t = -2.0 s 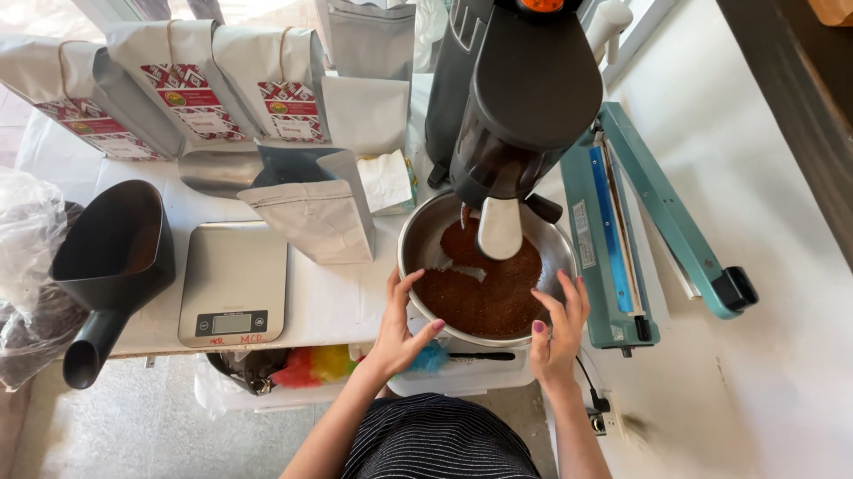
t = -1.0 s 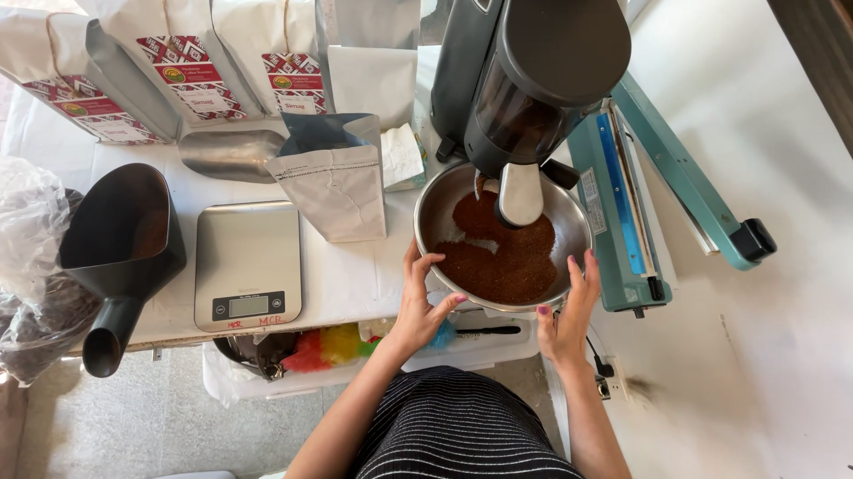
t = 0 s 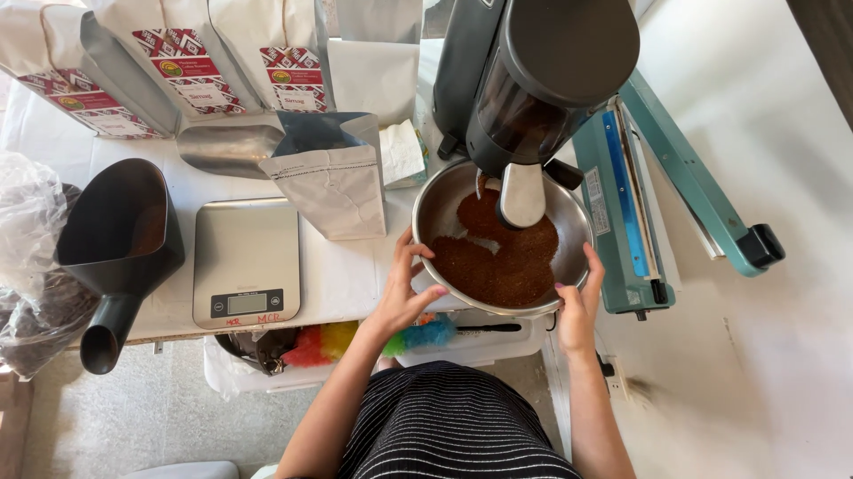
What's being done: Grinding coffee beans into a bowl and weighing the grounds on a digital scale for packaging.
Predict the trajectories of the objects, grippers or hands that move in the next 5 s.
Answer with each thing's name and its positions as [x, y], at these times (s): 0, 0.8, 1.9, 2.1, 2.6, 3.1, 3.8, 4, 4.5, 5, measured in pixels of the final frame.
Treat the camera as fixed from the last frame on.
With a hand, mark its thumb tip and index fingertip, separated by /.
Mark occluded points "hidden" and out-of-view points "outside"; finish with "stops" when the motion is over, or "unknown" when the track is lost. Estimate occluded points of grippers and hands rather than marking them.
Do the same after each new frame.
left hand: [451, 288]/[431, 258] [433, 212]/[432, 177] [470, 206]/[493, 182] [473, 210]/[502, 194] [458, 257]/[453, 236] [431, 265]/[423, 218] [438, 271]/[435, 228] [435, 270]/[428, 220] [427, 258]/[426, 211] [425, 253]/[426, 208]
right hand: [561, 284]/[590, 241] [565, 285]/[586, 246] [562, 287]/[583, 245] [561, 288]/[581, 246] [559, 287]/[578, 246] [568, 283]/[576, 254] [556, 308]/[564, 279] [575, 225]/[597, 203] [576, 164]/[570, 157] [588, 204]/[605, 178]

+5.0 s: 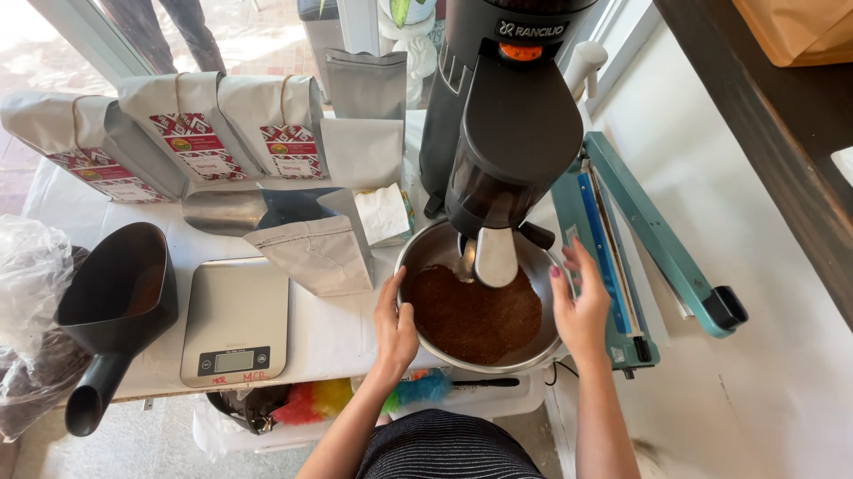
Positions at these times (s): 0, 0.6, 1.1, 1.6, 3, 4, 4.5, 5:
left hand: [404, 311]/[406, 267] [416, 323]/[412, 285] [420, 357]/[408, 321] [417, 352]/[402, 319] [412, 350]/[396, 319] [414, 350]/[398, 319] [412, 350]/[397, 319] [412, 351]/[402, 311]
right hand: [555, 266]/[571, 241] [480, 380]/[514, 332] [476, 382]/[511, 342] stops

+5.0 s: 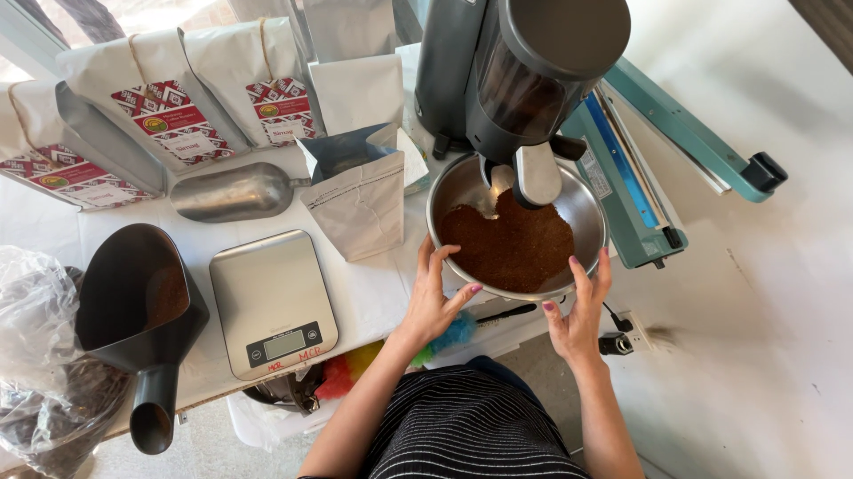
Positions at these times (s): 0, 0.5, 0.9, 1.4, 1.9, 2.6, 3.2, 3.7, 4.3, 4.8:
left hand: [483, 286]/[459, 251] [486, 292]/[450, 238] [478, 296]/[444, 246] [382, 326]/[374, 308] [251, 376]/[230, 358] [258, 375]/[220, 356] [257, 373]/[219, 355] [229, 362]/[224, 335] [241, 358]/[244, 328] [233, 356]/[236, 329]
right hand: [544, 301]/[572, 257] [545, 311]/[584, 261] [552, 317]/[580, 263] [445, 339]/[441, 316] [319, 370]/[315, 337] [307, 369]/[312, 334] [313, 359]/[330, 318] [319, 339]/[330, 307] [352, 317]/[335, 296] [349, 315]/[337, 302]

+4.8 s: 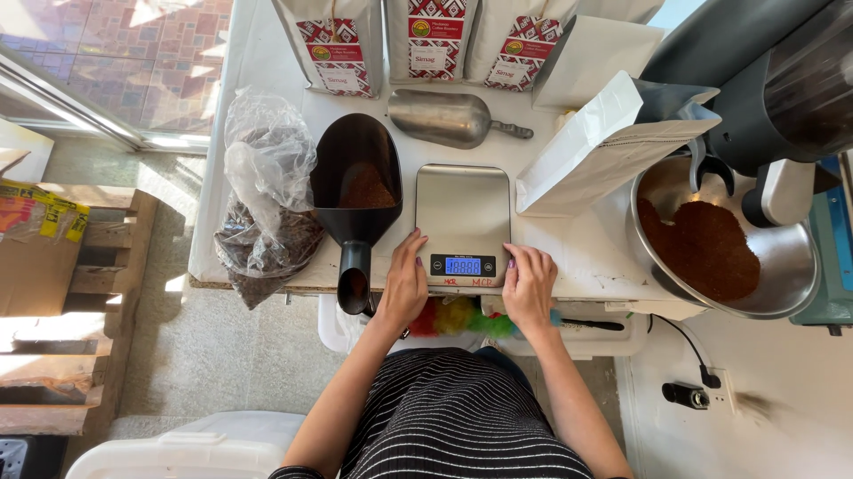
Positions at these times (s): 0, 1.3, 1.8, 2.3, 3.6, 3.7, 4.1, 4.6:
silver digital scale: [462, 226] [472, 226] [473, 226] [473, 227] [473, 227] [478, 227] [482, 225] [472, 225]
open white coffee pouch: [606, 146] [606, 146] [606, 146] [608, 146] [641, 173] stops
right hand: [513, 262]/[505, 247] [526, 260]/[519, 240] [600, 209]/[648, 186] [593, 206]/[615, 185] [527, 253]/[520, 242] [533, 253]/[525, 242] [534, 251]/[530, 242] [520, 251]/[516, 243]

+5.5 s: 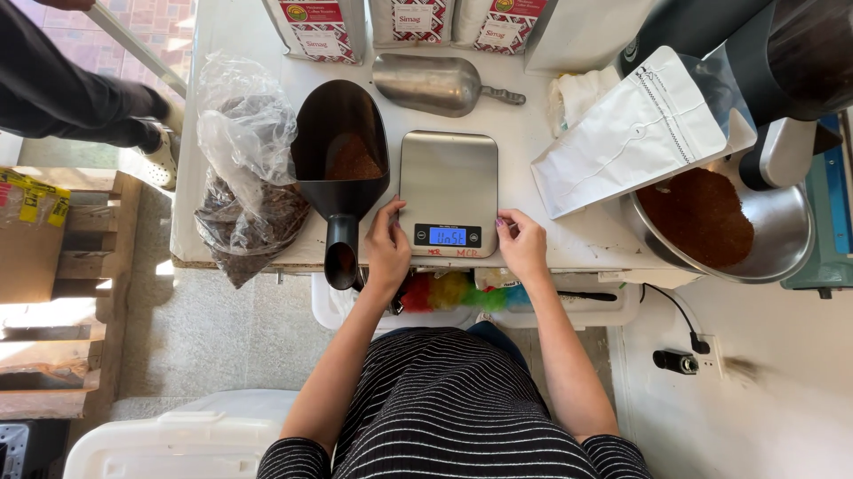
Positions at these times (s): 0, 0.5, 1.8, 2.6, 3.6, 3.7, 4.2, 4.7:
silver digital scale: [448, 194] [443, 192] [451, 180] [459, 184] stops
left hand: [393, 225]/[403, 203] [387, 222]/[398, 203] [398, 214]/[410, 192] [404, 216]/[416, 197] stops
right hand: [499, 223]/[494, 213] [494, 225]/[492, 214] [505, 207]/[502, 195] [512, 212]/[508, 199] [512, 235]/[495, 226] [511, 236]/[493, 228] [514, 233]/[507, 215] [516, 233]/[510, 216]

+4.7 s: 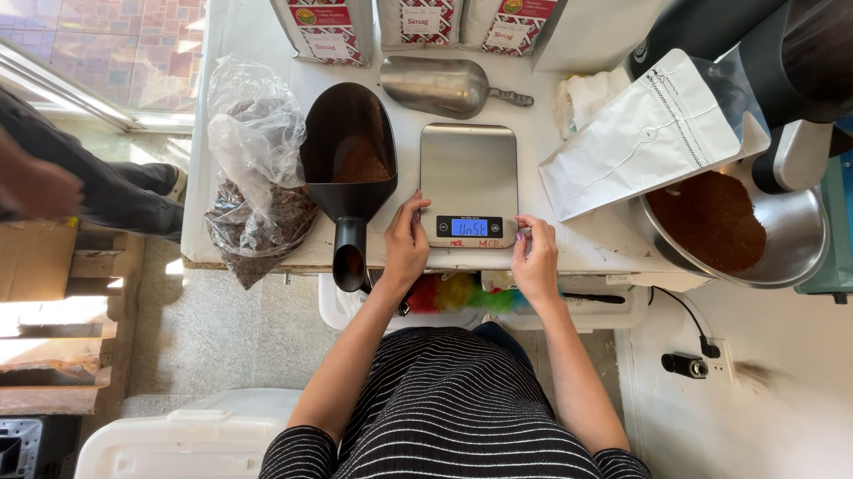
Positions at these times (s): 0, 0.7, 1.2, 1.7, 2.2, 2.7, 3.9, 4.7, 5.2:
right hand: [522, 236]/[516, 219] [525, 238]/[521, 220] [525, 238]/[514, 224] [510, 246]/[499, 230] [504, 247]/[500, 239] [487, 259]/[510, 220] [495, 257]/[517, 224] [495, 256]/[508, 235] [495, 256]/[515, 230]

